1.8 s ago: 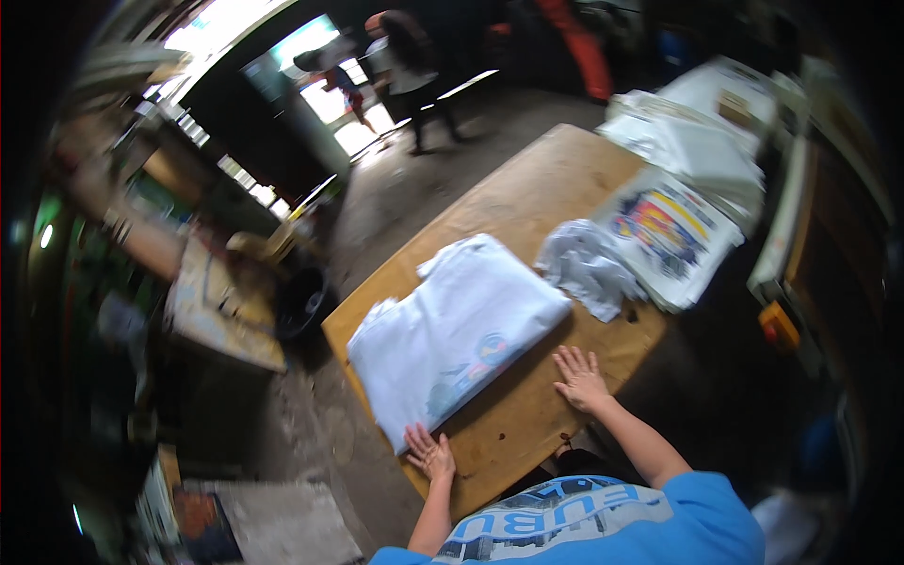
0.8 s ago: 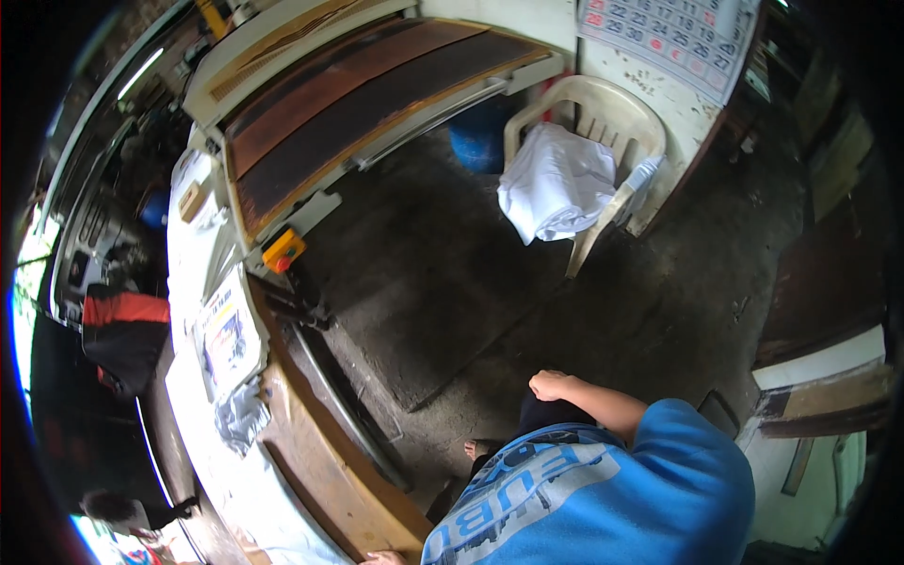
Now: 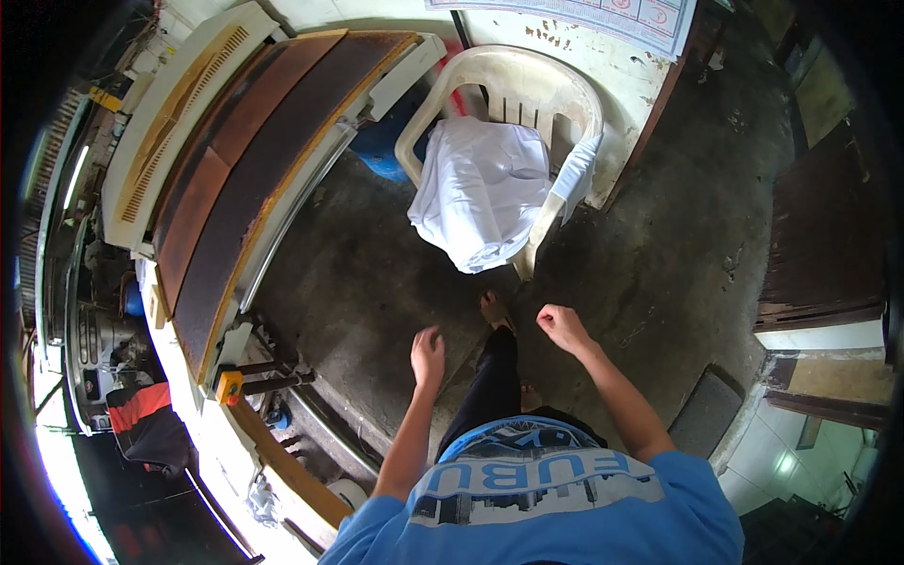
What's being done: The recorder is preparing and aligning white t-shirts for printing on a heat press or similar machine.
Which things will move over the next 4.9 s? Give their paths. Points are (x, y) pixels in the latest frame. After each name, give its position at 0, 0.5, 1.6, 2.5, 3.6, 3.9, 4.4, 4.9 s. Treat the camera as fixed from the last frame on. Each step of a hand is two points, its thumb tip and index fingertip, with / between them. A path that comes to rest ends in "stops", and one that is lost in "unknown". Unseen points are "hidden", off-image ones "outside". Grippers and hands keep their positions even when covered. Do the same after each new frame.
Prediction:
white t-shirt fabric panel: (476, 195) (476, 195) (485, 194) (469, 191) (425, 426) (431, 424) (287, 409) (250, 393)
white t-shirt fabric panel: hidden hidden hidden hidden (465, 199) (529, 183) (370, 82) (326, 92)
left hand: (439, 339)/(436, 329) (526, 228)/(520, 218) (553, 153)/(557, 163) (492, 196)/(486, 207) (381, 561)/(382, 538) outside (185, 442)/(182, 431) (123, 417)/(117, 420)
right hand: (542, 318)/(542, 318) (599, 343)/(600, 343) (519, 137)/(512, 141) (486, 168)/(475, 165) (502, 116)/(482, 122) (569, 28)/(546, 29) (283, 10)/(276, 15) (210, 336)/(204, 344)

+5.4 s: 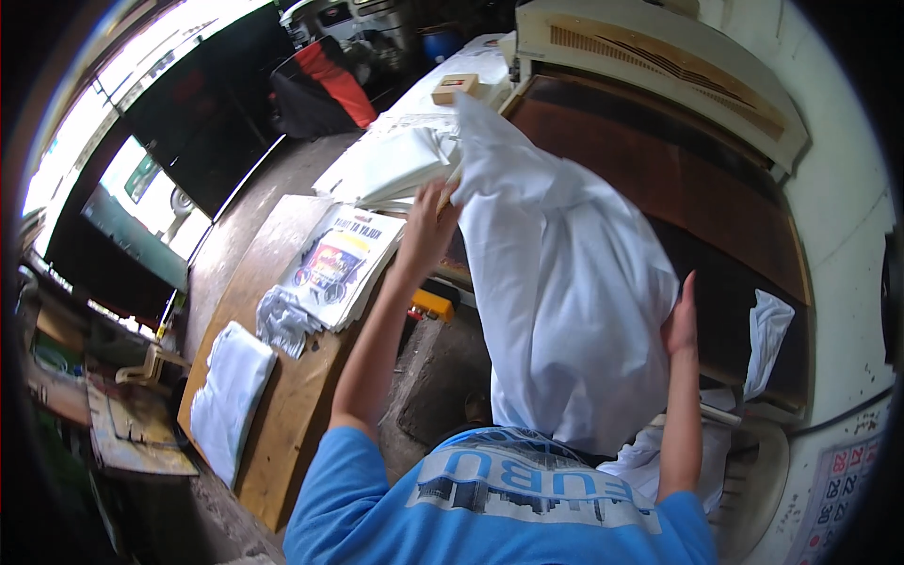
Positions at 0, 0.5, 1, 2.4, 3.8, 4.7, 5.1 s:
white t-shirt fabric panel: (568, 290) (573, 278) (566, 284) (594, 99) (579, 175) (606, 183) (606, 183)
left hand: (459, 206)/(453, 186) (491, 294)/(478, 298) (425, 183)/(440, 182) (487, 68)/(484, 51) (450, 206)/(447, 201) (572, 301)/(575, 303) (744, 347)/(732, 347)
right hand: (693, 274)/(653, 269) (624, 384)/(625, 388) (750, 341)/(743, 325) (711, 118)/(708, 118) (681, 278)/(685, 284) (739, 403)/(739, 408) (744, 382)/(744, 387)

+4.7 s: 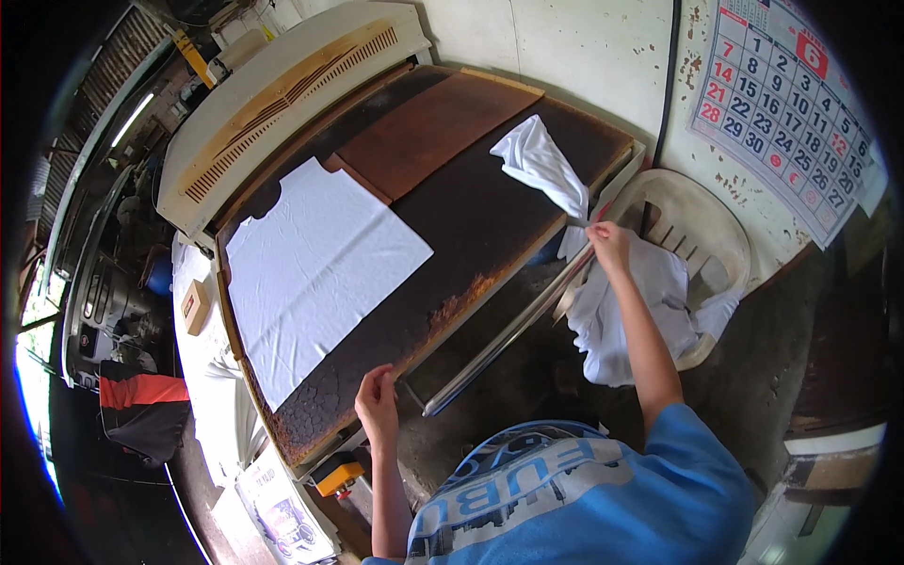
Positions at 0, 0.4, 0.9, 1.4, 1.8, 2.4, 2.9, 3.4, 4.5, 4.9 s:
white t-shirt fabric panel: (547, 169) (539, 171) (576, 172) (556, 146) (522, 158) (505, 181) (428, 101) (413, 85) (414, 85) (442, 138)
left hand: (384, 375)/(389, 370) (535, 201)/(528, 213) (528, 163)/(533, 168) (360, 154)/(381, 150) (335, 186)/(365, 171) (368, 224)/(374, 219) (178, 133)/(190, 130) (178, 103)/(176, 102) (323, 115)/(303, 109) (388, 198)/(370, 196)
right hand: (588, 228)/(594, 228) (573, 209)/(579, 212) (632, 140)/(627, 147) (671, 59)/(661, 52) (632, 29)/(616, 30) (617, 94)/(603, 96) outside outside (502, 15)/(496, 20) (522, 99)/(524, 103)

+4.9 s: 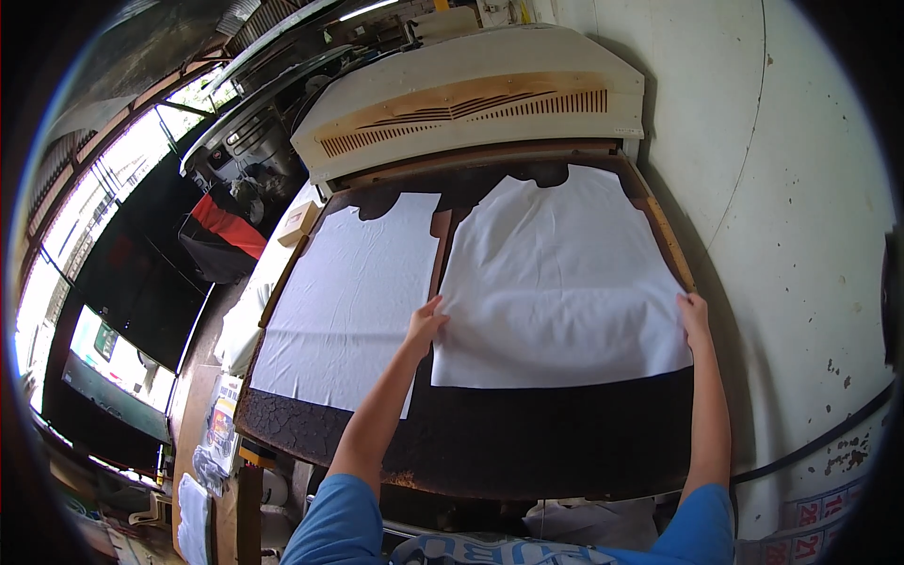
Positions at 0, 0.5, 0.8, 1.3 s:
white t-shirt fabric panel: (558, 282) (560, 302) (560, 249) (535, 147)
left hand: (446, 314)/(439, 294) (430, 371)/(439, 364) (421, 235)/(428, 230) (346, 128)/(348, 115)
right hand: (680, 296)/(680, 302) (703, 353)/(698, 355) (699, 216)/(692, 218) (723, 146)/(714, 148)

